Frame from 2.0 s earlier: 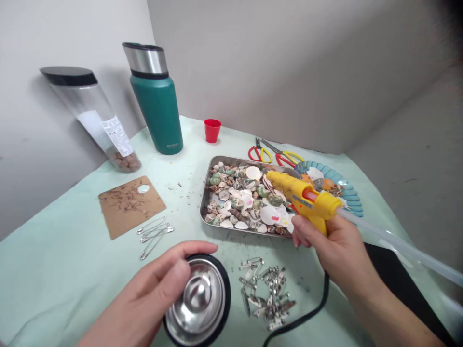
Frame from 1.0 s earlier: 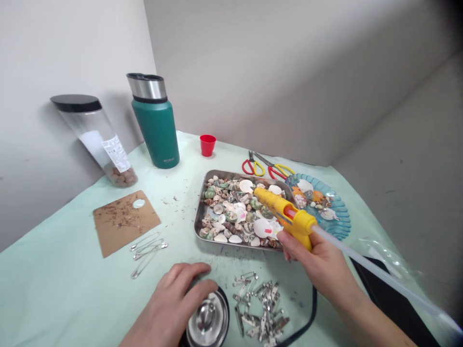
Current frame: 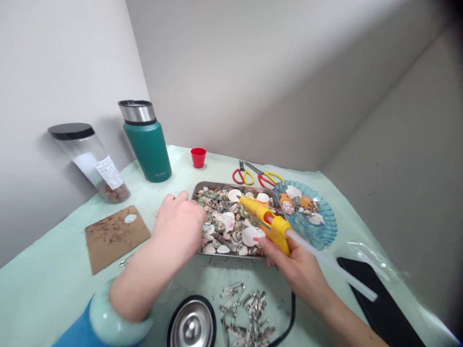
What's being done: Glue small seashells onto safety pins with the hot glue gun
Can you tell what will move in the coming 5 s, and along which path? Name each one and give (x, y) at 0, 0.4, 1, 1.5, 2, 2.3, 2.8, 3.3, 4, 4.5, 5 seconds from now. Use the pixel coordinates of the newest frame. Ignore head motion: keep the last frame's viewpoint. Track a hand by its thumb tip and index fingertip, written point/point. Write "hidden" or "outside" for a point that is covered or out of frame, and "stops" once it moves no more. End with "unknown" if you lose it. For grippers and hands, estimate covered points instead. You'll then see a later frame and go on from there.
yellow hot glue gun: (267, 219) (271, 220) (284, 224) (275, 226) (271, 223) (274, 221) (272, 223) (267, 215) (266, 216) (263, 218) (262, 221)
left hand: (194, 222)/(197, 233) (203, 209)/(204, 220) (199, 209)/(201, 218) (211, 216)/(207, 219) (213, 197)/(214, 202) (219, 208)/(220, 209) (212, 216)/(222, 212) (222, 221)/(228, 215) (240, 240)/(236, 226) (240, 239)/(243, 224) (237, 240)/(236, 230)
right hand: (262, 238)/(260, 232) (267, 239)/(264, 236) (269, 246)/(274, 253) (268, 245)/(268, 229) (263, 243)/(265, 227) (267, 243)/(265, 235) (262, 243)/(267, 244) (261, 229)/(255, 222) (242, 242)/(249, 222) (242, 241)/(247, 226) (240, 247)/(243, 230)

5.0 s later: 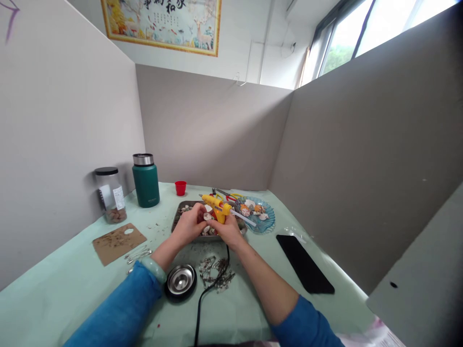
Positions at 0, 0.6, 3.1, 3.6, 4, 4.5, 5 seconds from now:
round steel and black bottle lid: (180, 280) (180, 280) (202, 265) (149, 143) (146, 152) stops
left hand: (207, 222)/(206, 216) (178, 271)/(179, 252) (187, 284)/(211, 233) (157, 141)/(150, 140) (156, 156)/(147, 151) (191, 161)/(187, 166) (214, 212)/(212, 210)

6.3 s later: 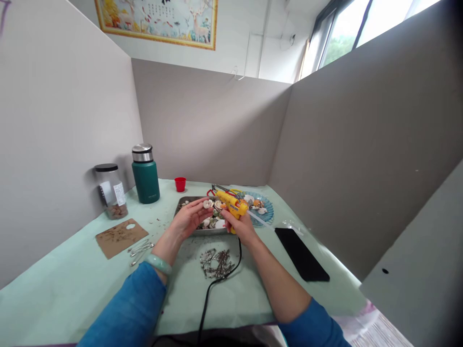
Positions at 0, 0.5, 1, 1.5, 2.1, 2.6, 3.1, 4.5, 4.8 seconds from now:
left hand: (205, 204)/(208, 199) (211, 217)/(210, 212) (210, 239)/(206, 246) (207, 245)/(210, 248) (202, 230)/(203, 233) (199, 230)/(202, 229) (195, 218)/(199, 217) (193, 218)/(199, 216) (188, 220)/(196, 219)
right hand: (223, 211)/(223, 214) (230, 207)/(229, 213) (229, 208)/(228, 214) (229, 208)/(229, 213) (232, 205)/(232, 209) (228, 209)/(228, 214) stops

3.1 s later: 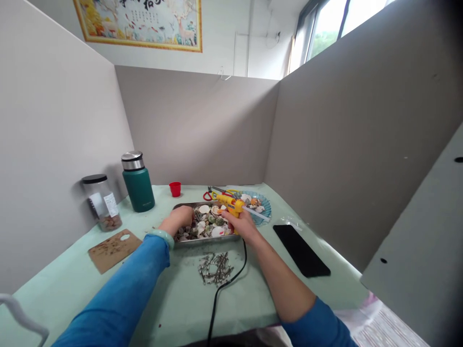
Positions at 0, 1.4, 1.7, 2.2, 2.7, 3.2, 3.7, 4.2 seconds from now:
left hand: (192, 223)/(196, 221) (189, 223)/(196, 221) (185, 226)/(193, 223) (187, 224)/(192, 222) (192, 216)/(194, 213) (195, 210)/(191, 209) (194, 209)/(194, 205) (198, 211)/(194, 208)

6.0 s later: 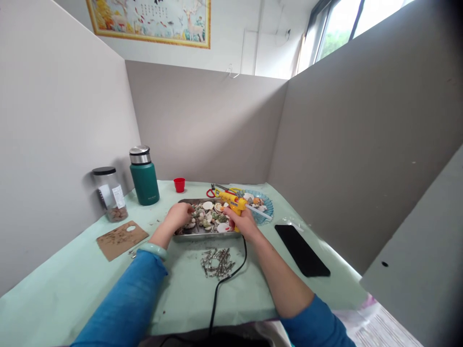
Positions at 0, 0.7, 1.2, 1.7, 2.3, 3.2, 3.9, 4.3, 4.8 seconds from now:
left hand: (189, 216)/(194, 213) (193, 226)/(193, 225) (200, 218)/(205, 211) (194, 216)/(198, 208) (185, 214)/(189, 211) (194, 215)/(199, 212) (202, 213)/(195, 221) (186, 225)/(190, 220) (179, 230)/(180, 226)

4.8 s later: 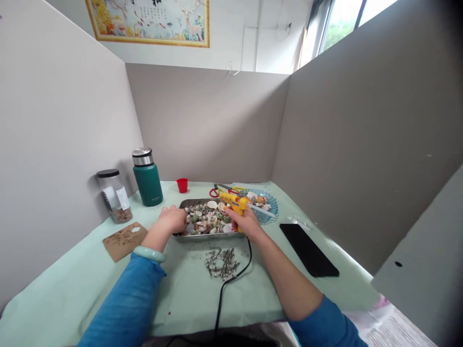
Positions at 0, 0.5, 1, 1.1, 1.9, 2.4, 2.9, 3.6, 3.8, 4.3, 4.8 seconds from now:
small greenish-beige seashell: hidden hidden hidden hidden hidden hidden hidden (206, 205) (208, 204) (210, 203) (217, 211)
left hand: (183, 230)/(185, 226) (192, 226)/(189, 228) (191, 218)/(195, 214) (189, 216)/(194, 212) (211, 220)/(208, 214) (198, 219)/(201, 218) (200, 221)/(204, 219) (205, 209)/(208, 207) (209, 207)/(210, 202) (209, 199)/(215, 206) (220, 204)/(221, 211)

